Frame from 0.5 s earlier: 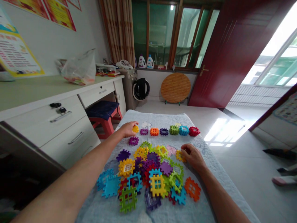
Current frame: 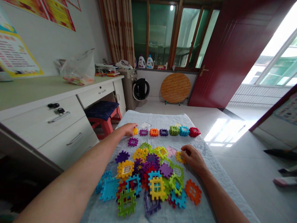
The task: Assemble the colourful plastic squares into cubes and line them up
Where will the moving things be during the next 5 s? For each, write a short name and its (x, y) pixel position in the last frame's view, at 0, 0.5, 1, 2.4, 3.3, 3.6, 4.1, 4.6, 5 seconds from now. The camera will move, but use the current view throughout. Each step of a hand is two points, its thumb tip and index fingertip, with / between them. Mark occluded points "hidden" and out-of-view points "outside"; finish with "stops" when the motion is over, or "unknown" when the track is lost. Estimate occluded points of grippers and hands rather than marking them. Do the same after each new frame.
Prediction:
purple openwork plastic square: (133, 142) (133, 142) (133, 142) (145, 130) stops
yellow square with white lattice: (125, 169) (125, 169) (125, 169) (125, 169) (125, 169) (125, 169) (130, 165) (130, 163) (127, 157)
left hand: (132, 135)/(138, 127) (132, 135)/(139, 129) (131, 135)/(138, 127) (142, 135)/(145, 130) (114, 169)/(117, 159) (114, 183)/(116, 165) (115, 172)/(121, 154) (132, 174)/(132, 154) (129, 167)/(133, 151)

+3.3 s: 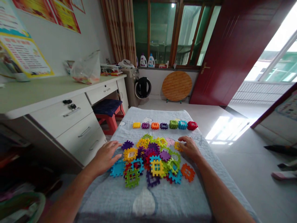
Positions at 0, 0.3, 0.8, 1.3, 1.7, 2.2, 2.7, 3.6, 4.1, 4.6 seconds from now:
yellow square with white lattice: (130, 154) (130, 154) (134, 151) (134, 150) (131, 145) (132, 129) (131, 136) (132, 134) (132, 135) (137, 123)
left hand: (121, 153)/(123, 146) (121, 164)/(122, 151) (122, 155)/(127, 141) (135, 158)/(136, 143) (134, 152)/(136, 140) (128, 130)/(134, 127) (131, 138)/(130, 133) (133, 137)/(131, 131) (133, 138)/(132, 131) (134, 126)/(138, 118)

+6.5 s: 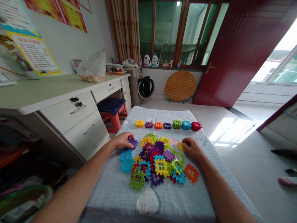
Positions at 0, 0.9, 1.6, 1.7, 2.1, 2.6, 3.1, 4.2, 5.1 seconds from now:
dark purple solid square: (133, 143) (133, 140) (168, 123) stops
left hand: (133, 146)/(134, 141) (131, 146)/(136, 140) (168, 127)/(167, 121) (169, 128)/(167, 122) (170, 128)/(168, 123) (169, 126)/(167, 119) (138, 141)/(140, 138) (156, 141)/(158, 142) (151, 147)/(157, 140)

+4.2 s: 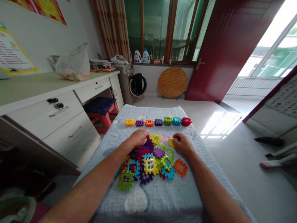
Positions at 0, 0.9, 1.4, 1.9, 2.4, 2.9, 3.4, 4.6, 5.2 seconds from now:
dark purple solid square: (149, 143) (145, 142) (155, 121) (160, 121) (160, 121) (160, 121) (160, 121) stops
left hand: (146, 139)/(148, 140) (141, 146)/(147, 138) (154, 126)/(156, 120) (159, 125)/(160, 121) (158, 126)/(160, 122) (158, 126)/(160, 122) (158, 126)/(160, 122) (123, 142)/(124, 138) (129, 146)/(133, 138)

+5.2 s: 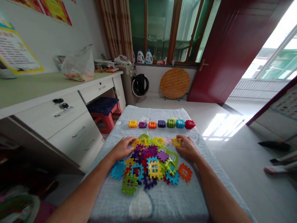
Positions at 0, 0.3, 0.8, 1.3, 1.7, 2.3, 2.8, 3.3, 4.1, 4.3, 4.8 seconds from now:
yellow open-frame square: (136, 143) (136, 142) (133, 144) (131, 136) (151, 135) (153, 142) (158, 145) (156, 146) (138, 130) (132, 121) (134, 122)
yellow four-pane square: (177, 142) (176, 142) (176, 142) (172, 144) (170, 141) (162, 139) (161, 143) (159, 145) hidden hidden hidden
left hand: (133, 148)/(137, 140) (132, 144)/(134, 141) (129, 149)/(133, 139) (133, 141)/(133, 133) (152, 141)/(153, 131) (155, 148)/(153, 136) (158, 151)/(162, 141) (158, 153)/(161, 142) (139, 135)/(139, 127) (133, 126)/(133, 119) (131, 126)/(134, 121)
right hand: (178, 146)/(176, 138) (178, 146)/(176, 138) (177, 146)/(176, 138) (176, 148)/(174, 137) (175, 146)/(173, 135) (165, 146)/(164, 137) (162, 151)/(164, 132) (161, 151)/(162, 137) (168, 143)/(168, 134) (172, 141)/(172, 134) (176, 142)/(173, 135)

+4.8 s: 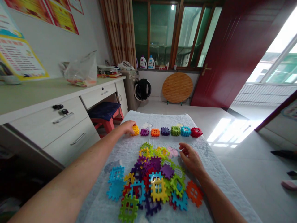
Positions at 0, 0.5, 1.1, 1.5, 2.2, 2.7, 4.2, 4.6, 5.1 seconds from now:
yellow four-pane square: (158, 189) (158, 189) (158, 189) (158, 189) (158, 189) (158, 189) (161, 163) (154, 179) (154, 179)
light blue openwork square: (155, 176) (155, 176) (155, 176) (155, 176) (155, 176) (155, 176) (166, 166) (165, 168) (177, 149)
green four-pane square: (129, 209) (129, 209) (129, 209) (129, 209) (129, 209) (129, 209) (130, 176) (132, 178) (131, 175)
light blue open-frame square: (138, 192) (138, 192) (138, 192) (138, 192) (138, 192) (138, 192) (139, 172) stops
lime green arch square: (178, 185) (178, 185) (178, 185) (178, 185) (178, 185) (178, 185) hidden (175, 173) (180, 174)
light purple solid square: (168, 172) (168, 172) (168, 172) (168, 172) (168, 172) (168, 172) hidden hidden (176, 162)
left hand: (133, 134)/(136, 128) (132, 135)/(137, 128) (133, 136)/(137, 128) (132, 135)/(137, 128) (133, 136)/(139, 123) (138, 188)/(142, 165) (139, 173)/(140, 166) stops
right hand: (182, 153)/(179, 146) (182, 154)/(179, 146) (182, 154)/(179, 146) (182, 154)/(179, 147) (182, 154)/(179, 146) (180, 155)/(177, 148) (171, 169)/(164, 160) (170, 180)/(165, 158) (179, 160)/(176, 144)

